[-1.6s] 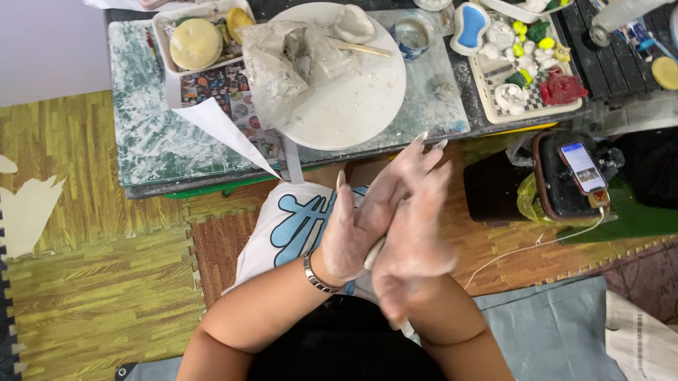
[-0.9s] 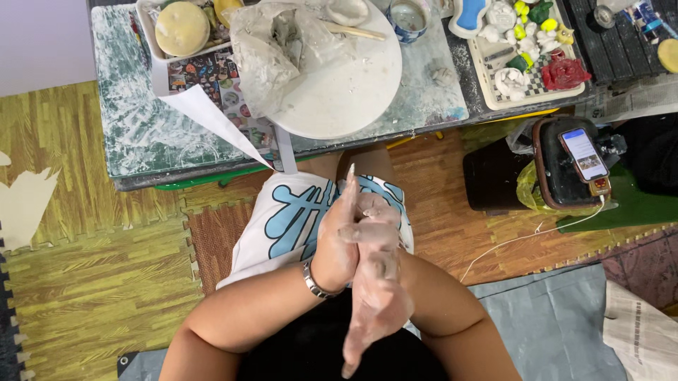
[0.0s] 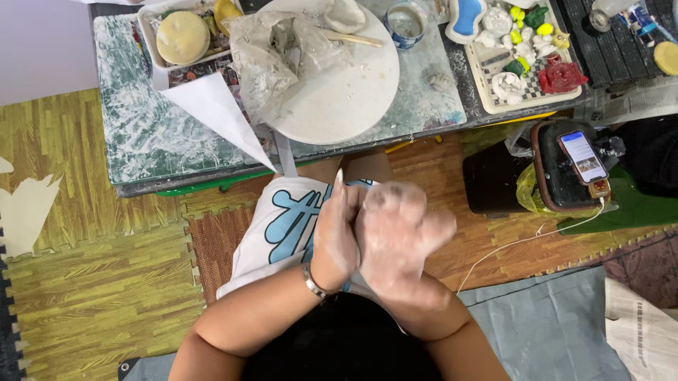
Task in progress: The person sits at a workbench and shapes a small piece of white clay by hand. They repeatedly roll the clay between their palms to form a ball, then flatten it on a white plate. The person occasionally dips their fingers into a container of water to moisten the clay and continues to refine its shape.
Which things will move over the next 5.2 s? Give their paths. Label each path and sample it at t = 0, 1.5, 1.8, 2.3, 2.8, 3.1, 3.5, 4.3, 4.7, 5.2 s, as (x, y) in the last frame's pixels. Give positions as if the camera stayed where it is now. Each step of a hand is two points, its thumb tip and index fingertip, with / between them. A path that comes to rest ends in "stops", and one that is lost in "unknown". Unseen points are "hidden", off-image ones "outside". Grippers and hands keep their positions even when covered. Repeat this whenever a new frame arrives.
small piece of white clay: hidden hidden (295, 235) hidden hidden hidden hidden (329, 236) (315, 237) (320, 236)
left hand: (337, 189)/(365, 209) (274, 180)/(317, 147) (244, 175)/(305, 132) (344, 218)/(359, 209) (305, 227)/(356, 239) (310, 238)/(364, 229) (337, 223)/(359, 219) (299, 170)/(342, 165) (256, 194)/(294, 147) (264, 163)/(322, 129)
right hand: (449, 306)/(437, 229) (343, 206)/(340, 194) (330, 281)/(309, 207) (356, 328)/(354, 258) (388, 346)/(380, 295) (417, 355)/(411, 318) (399, 354)/(402, 267) (380, 248)/(340, 207) (301, 274)/(304, 193) (327, 232)/(313, 214)

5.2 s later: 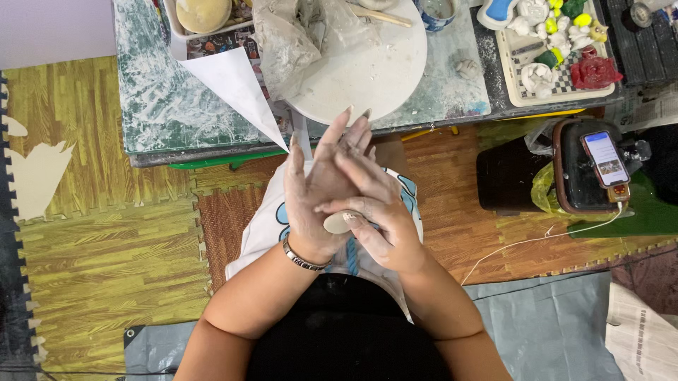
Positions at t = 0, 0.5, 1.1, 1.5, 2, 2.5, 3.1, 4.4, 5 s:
left hand: (286, 142)/(348, 109) (342, 165)/(417, 151) (337, 206)/(396, 200) (340, 203)/(399, 179) (294, 148)/(362, 111) (306, 142)/(370, 115) (297, 213)/(354, 139) (339, 233)/(398, 244) (346, 216)/(397, 233)
right hand: (346, 219)/(332, 199) (353, 311)/(340, 227) (419, 378)/(440, 302) (482, 330)/(468, 233) (321, 260)/(320, 196) (328, 236)/(321, 200) (300, 265)/(288, 225) outside/(314, 343) outside/(348, 348)

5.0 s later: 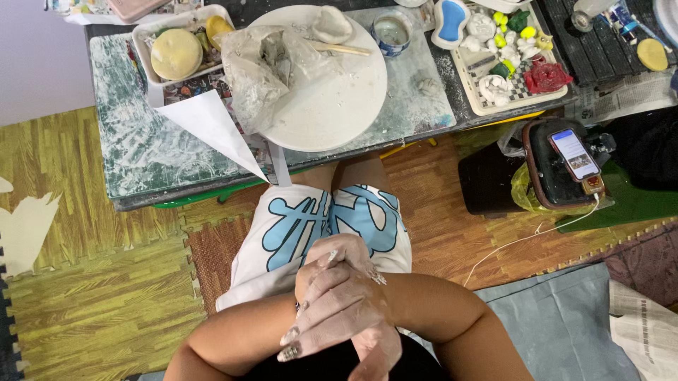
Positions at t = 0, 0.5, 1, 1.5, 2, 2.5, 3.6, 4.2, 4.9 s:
small piece of white clay: hidden hidden hidden hidden hidden (336, 282) (321, 247) hidden hidden
left hand: (319, 239)/(370, 251) (279, 192)/(344, 204) (322, 282)/(329, 198) (298, 266)/(338, 183) (300, 261)/(363, 265) (298, 227)/(350, 224) (290, 188)/(351, 165) (351, 214)/(399, 212) (348, 240)/(404, 228)
right hand: outside/(313, 351) (379, 282)/(335, 255) (353, 258)/(374, 192) (355, 352)/(379, 351) (356, 378)/(366, 364) (405, 259)/(372, 217) (332, 224)/(343, 185) (323, 361)/(307, 319) outside/(256, 362)

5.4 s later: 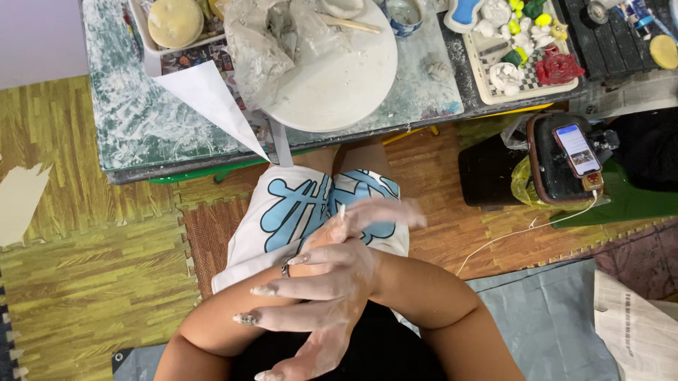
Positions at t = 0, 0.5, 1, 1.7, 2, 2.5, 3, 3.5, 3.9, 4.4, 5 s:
left hand: (351, 236)/(387, 207) (337, 227)/(375, 206) (328, 222)/(362, 202) (324, 178)/(373, 160) (351, 268)/(384, 222) (365, 249)/(373, 232) (260, 174)/(334, 135) (261, 167)/(324, 127) (328, 196)/(344, 149) (354, 192)/(404, 191) (362, 241)/(404, 247)
right hand: (286, 369)/(274, 366) (307, 380)/(297, 352) (368, 347)/(349, 293) (357, 265)/(357, 200) (369, 360)/(377, 314) (422, 359)/(405, 298) (303, 292)/(295, 206) (331, 233)/(304, 229) (350, 223)/(329, 163) (334, 365)/(304, 332) outside/(345, 373)

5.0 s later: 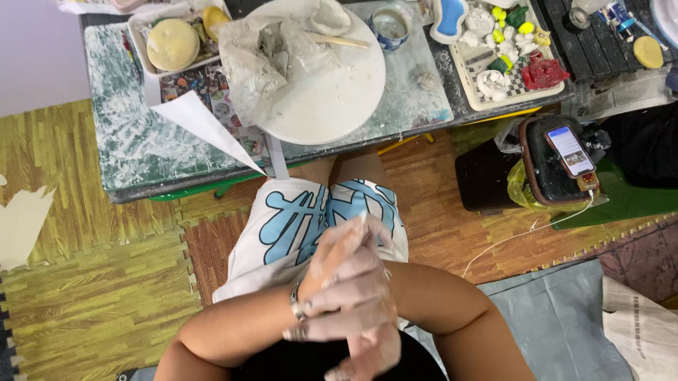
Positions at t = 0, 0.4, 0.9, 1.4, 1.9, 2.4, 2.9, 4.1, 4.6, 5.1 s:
small piece of white clay: hidden hidden hidden (351, 221) (349, 197) (327, 195) (330, 203) (323, 206) (328, 202) (328, 208)
left hand: (352, 234)/(394, 239) (363, 338)/(348, 209) (378, 267)/(347, 166) (343, 184)/(343, 152) (330, 185)/(354, 173) (317, 188)/(297, 151) (328, 199)/(320, 206) (313, 196)/(314, 209) (321, 200)/(320, 209) (323, 197)/(321, 206)
right hand: (366, 379)/(335, 350) (445, 294)/(443, 260) (360, 170)/(362, 150) (380, 151)/(383, 142) (394, 134)/(406, 120) (337, 187)/(327, 178) (338, 197)/(327, 190) (353, 198)/(308, 173) (342, 191)/(319, 193) (349, 194)/(316, 167)

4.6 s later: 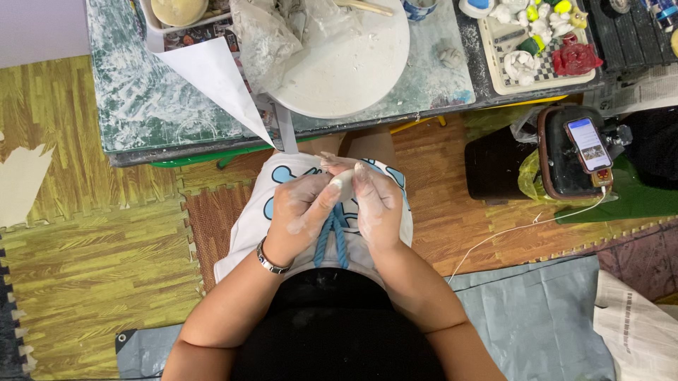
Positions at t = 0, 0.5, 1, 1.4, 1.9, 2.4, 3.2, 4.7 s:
small piece of white clay: (343, 185) (343, 191) (337, 187) (349, 184) (349, 187) hidden hidden (300, 77)
left hand: (337, 183)/(334, 192) (338, 179)/(335, 189) (330, 177)/(340, 186) (344, 180)/(344, 188) (339, 187)/(336, 196) (258, 153)/(329, 123) (327, 209)/(389, 160) (262, 33)/(300, 19)
right hand: (360, 174)/(334, 175) (367, 178)/(333, 147) (347, 182)/(331, 162) (361, 175)/(340, 165) (352, 189)/(348, 159) (305, 241)/(299, 203) (315, 342)/(303, 292) (303, 107)/(310, 46)

